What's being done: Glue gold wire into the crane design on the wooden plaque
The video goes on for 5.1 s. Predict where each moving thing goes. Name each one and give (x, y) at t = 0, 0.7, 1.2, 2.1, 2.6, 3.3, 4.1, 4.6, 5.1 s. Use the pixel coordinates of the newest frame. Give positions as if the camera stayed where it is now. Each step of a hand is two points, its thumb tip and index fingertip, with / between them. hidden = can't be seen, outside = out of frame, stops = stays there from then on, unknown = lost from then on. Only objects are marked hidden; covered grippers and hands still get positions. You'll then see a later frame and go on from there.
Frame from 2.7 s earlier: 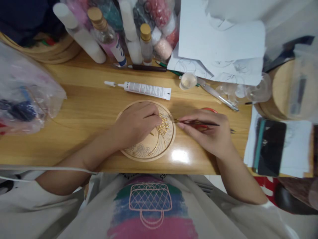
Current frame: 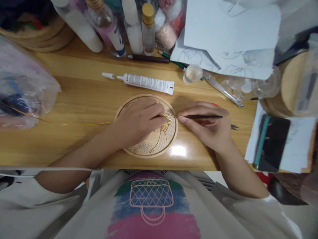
black tweezers: (200, 117) (189, 114) (189, 113) (185, 112) stops
red-handled scissors: (219, 112) (219, 112) (219, 112) (217, 120) (215, 123) (213, 122) (206, 118) (201, 120) (199, 122)
thin gold wire strand: (62, 123) (58, 119) (59, 119) (56, 118) (55, 118) (53, 120) stops
right hand: (179, 118)/(179, 119) (191, 108)/(178, 108) (191, 109)/(177, 108) (215, 107)/(214, 109) (210, 131)/(202, 116) unknown

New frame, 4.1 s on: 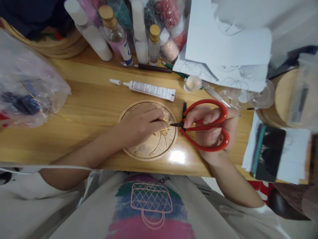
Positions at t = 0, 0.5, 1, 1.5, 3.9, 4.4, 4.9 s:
red-handled scissors: (201, 125) (197, 126) (197, 128) (195, 129) hidden hidden hidden
left hand: (163, 124)/(164, 127) (163, 124)/(164, 126) (164, 124)/(164, 127) (164, 124)/(163, 127) (175, 138)/(194, 157) (173, 136)/(177, 159) (163, 103)/(163, 133)
right hand: (210, 131)/(206, 126) (205, 134)/(202, 128) (204, 137)/(202, 131) (201, 137)/(200, 132) (164, 135)/(162, 129) unknown

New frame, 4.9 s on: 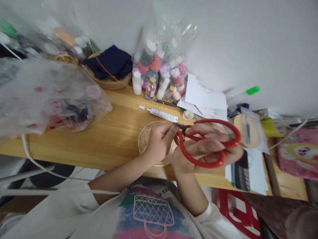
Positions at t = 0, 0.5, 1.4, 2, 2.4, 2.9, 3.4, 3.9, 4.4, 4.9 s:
red-handled scissors: (205, 141) (198, 120) (199, 142) (214, 141) stops
thin gold wire strand: (107, 72) hidden hidden (190, 144) (196, 155) (194, 154) (201, 160) (200, 162) (197, 150) (202, 151)
left hand: (182, 122)/(178, 139) (175, 115)/(174, 130) (188, 154)/(199, 154) (191, 147)/(208, 143) (198, 158)/(218, 148) (193, 153)/(212, 146) (202, 161)/(225, 148) (208, 167)/(214, 151) (202, 154)/(203, 148) (196, 151)/(209, 155)
right hand: (186, 130)/(174, 131) (217, 113)/(204, 120) (197, 138)/(197, 140) (190, 149)/(191, 149) (198, 153)/(200, 152) (197, 153)/(197, 153) (204, 160)/(204, 152) (203, 164)/(200, 160) (199, 150)/(196, 151) (202, 151)/(199, 150)

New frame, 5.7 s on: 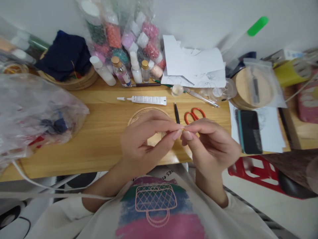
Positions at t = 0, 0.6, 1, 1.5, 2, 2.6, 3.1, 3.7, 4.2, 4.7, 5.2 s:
thin gold wire strand: (182, 129) (180, 131) (180, 129) (177, 126) (174, 124) (174, 130) (172, 134) (167, 133) (171, 126) (172, 126) hidden
left hand: (180, 131)/(189, 134) (177, 132)/(184, 135) (175, 130)/(181, 137) (171, 128)/(178, 132) (170, 124)/(171, 129) (175, 130)/(174, 134) (171, 135)/(170, 138) (158, 132)/(159, 136) (150, 116)/(153, 115) (148, 116)/(152, 117) (139, 106)/(144, 105)
right hand: (180, 133)/(181, 130) (182, 133)/(181, 134) (182, 130)/(183, 134) (181, 127)/(179, 132) (177, 124)/(177, 130) (172, 130)/(177, 131) (166, 135)/(174, 135) (172, 131)/(175, 137) (180, 129)/(179, 133) (180, 131)/(179, 134) (185, 126)/(185, 139)

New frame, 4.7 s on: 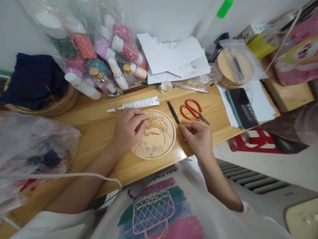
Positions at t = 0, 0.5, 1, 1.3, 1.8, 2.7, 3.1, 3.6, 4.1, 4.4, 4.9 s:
white glue tube: (141, 104) (141, 104) (143, 103) (141, 101) (200, 110) (204, 109) (196, 110) (192, 110) (194, 110) stops
thin gold wire strand: (171, 123) hidden hidden hidden hidden hidden (86, 124) stops
left hand: (145, 121)/(150, 120) (133, 113)/(137, 111) (126, 107)/(125, 103) (127, 103)/(125, 103) (178, 113)/(174, 113) (167, 95)/(153, 104) (167, 92)/(152, 101) (168, 91)/(155, 102) stops
right hand: (181, 126)/(180, 129) (184, 121)/(187, 132) (189, 115)/(181, 127) (198, 116)/(188, 126) (200, 97)/(183, 105) (197, 98)/(195, 108) (187, 103)/(184, 113) (184, 103)/(180, 113) (186, 105)/(182, 112) stops

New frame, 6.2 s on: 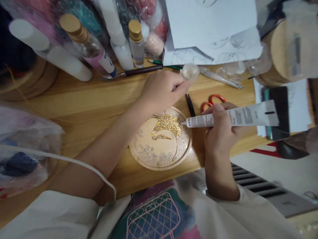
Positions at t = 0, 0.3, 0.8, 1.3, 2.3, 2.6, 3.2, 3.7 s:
white glue tube: (232, 118) (238, 117) (239, 111) (255, 107) (264, 111) (265, 112) (149, 90) (155, 85)
small white glue cap: hidden hidden (182, 73) (223, 100) (213, 99) (205, 96) hidden hidden
left hand: (190, 80)/(172, 94) (191, 80)/(172, 93) (183, 78)/(181, 85) (233, 106)/(239, 105) (222, 100)/(226, 104) (217, 102)/(224, 93) (138, 94)/(136, 90) (146, 90)/(145, 84)
right hand: (215, 105)/(208, 115) (223, 104)/(216, 115) (272, 91)/(231, 104) (278, 97)/(248, 102) (282, 101)/(245, 101) (286, 100)/(244, 102) (217, 110)/(212, 111) (193, 109)/(194, 112)

